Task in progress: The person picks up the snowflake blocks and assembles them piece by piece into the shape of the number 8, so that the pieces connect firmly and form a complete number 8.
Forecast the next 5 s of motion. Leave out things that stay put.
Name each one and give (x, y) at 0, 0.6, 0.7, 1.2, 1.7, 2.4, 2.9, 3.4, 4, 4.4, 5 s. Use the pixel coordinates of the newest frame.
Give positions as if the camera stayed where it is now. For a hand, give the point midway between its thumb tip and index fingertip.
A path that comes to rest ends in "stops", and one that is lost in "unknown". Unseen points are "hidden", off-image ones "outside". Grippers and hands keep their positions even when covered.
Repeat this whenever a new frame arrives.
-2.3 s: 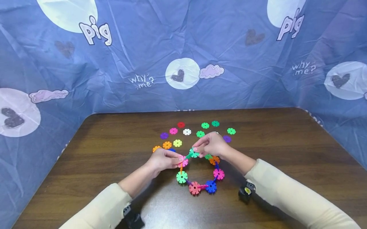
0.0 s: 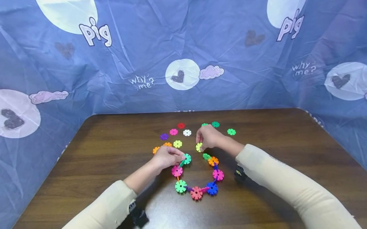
yellow snowflake block: (200, 147) (199, 148) (198, 148) (192, 154) (188, 155) stops
right hand: (197, 146) (196, 146) (195, 146) (191, 152) (187, 153) (187, 156) (195, 136) (201, 140) (202, 141) (201, 140) (195, 142)

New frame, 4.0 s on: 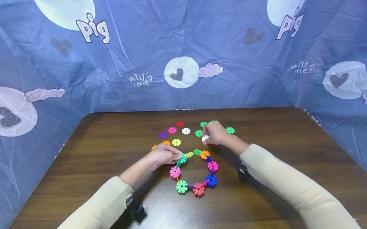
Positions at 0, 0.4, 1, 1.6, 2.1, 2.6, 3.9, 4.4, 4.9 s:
white snowflake block: (205, 139) (206, 140) (198, 142) (196, 150) (195, 150) (194, 151) (191, 149) (190, 150) (189, 153)
right hand: (201, 139) (200, 139) (194, 140) (193, 147) stops

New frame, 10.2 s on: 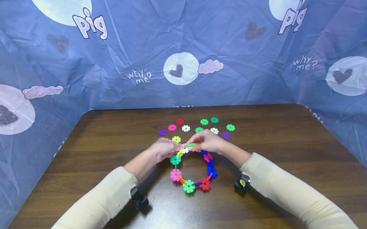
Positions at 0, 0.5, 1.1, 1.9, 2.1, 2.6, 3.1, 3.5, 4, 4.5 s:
multicolored snowflake block assembly: (193, 167) (193, 167) (193, 168) (194, 167) (194, 166) (193, 167) (194, 167) (196, 164) (197, 165) (206, 162)
teal snowflake block: (175, 160) (175, 159) (175, 160) (175, 160) (175, 160) (175, 159) (176, 159) (177, 158) (176, 160) (186, 164)
yellow snowflake block: (180, 153) (180, 153) (180, 154) (179, 153) (179, 153) (180, 153) (181, 153) (181, 152) (181, 153) (187, 156)
right hand: (186, 147) (187, 148) (188, 148) (189, 147) (189, 148) (190, 149) (190, 149) (191, 142) (195, 139) (203, 134)

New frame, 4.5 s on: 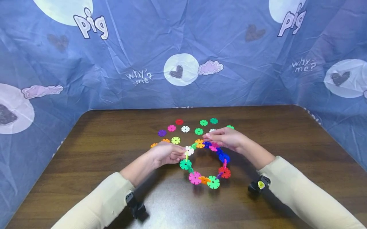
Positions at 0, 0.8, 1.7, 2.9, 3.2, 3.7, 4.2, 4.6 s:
multicolored snowflake block assembly: (205, 163) (220, 145) (247, 149) (251, 146) (248, 144) (242, 147) (240, 149) (239, 148)
teal snowflake block: (186, 164) (203, 157) (234, 161) (237, 156) (234, 155) (231, 159) stops
yellow snowflake block: (187, 156) (201, 150) (230, 153) (234, 150) (231, 148) (227, 152) stops
white snowflake block: (189, 151) (197, 143) (226, 146) (230, 143) (227, 142) (223, 146) stops
left hand: (185, 150) (194, 144) (192, 144) (209, 138) (209, 136) (210, 136) (214, 139) (215, 138)
right hand: (203, 134) (204, 140) (223, 144) (227, 142) (225, 141) (221, 143) (217, 145) (217, 144)

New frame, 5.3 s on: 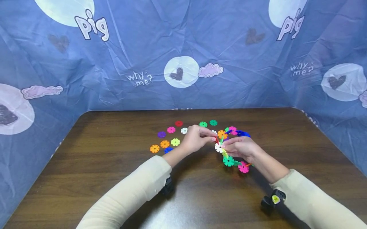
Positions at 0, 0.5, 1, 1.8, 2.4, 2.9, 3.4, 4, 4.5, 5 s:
multicolored snowflake block assembly: (238, 149) (252, 149) (257, 151) (249, 151) (242, 154) (241, 156) (243, 155) (242, 156) (242, 156) (240, 162)
teal snowflake block: (229, 161) (241, 159) (247, 161) (239, 163) (234, 166) (235, 168) (236, 168) (234, 169) (233, 168) (225, 168)
yellow snowflake block: (224, 153) (238, 152) (243, 154) (236, 155) (229, 159) (229, 162) (231, 161) (229, 162) (229, 162) (224, 161)
white snowflake block: (220, 147) (233, 145) (239, 147) (230, 149) (224, 153) (224, 156) (225, 156) (224, 157) (223, 156) (222, 153)
red snowflake block: (217, 140) (231, 138) (236, 140) (227, 143) (219, 146) (219, 149) (221, 150) (220, 150) (220, 150) (220, 147)
purple snowflake block: (224, 138) (224, 138) (226, 138) (214, 139) (212, 140) (214, 143) (215, 144) (215, 145) (215, 146) (217, 141)
left hand: (214, 136) (210, 129) (223, 136) (213, 135) (210, 136) (212, 138) stops
right hand: (217, 144) (230, 143) (235, 145) (227, 146) (221, 150) stops

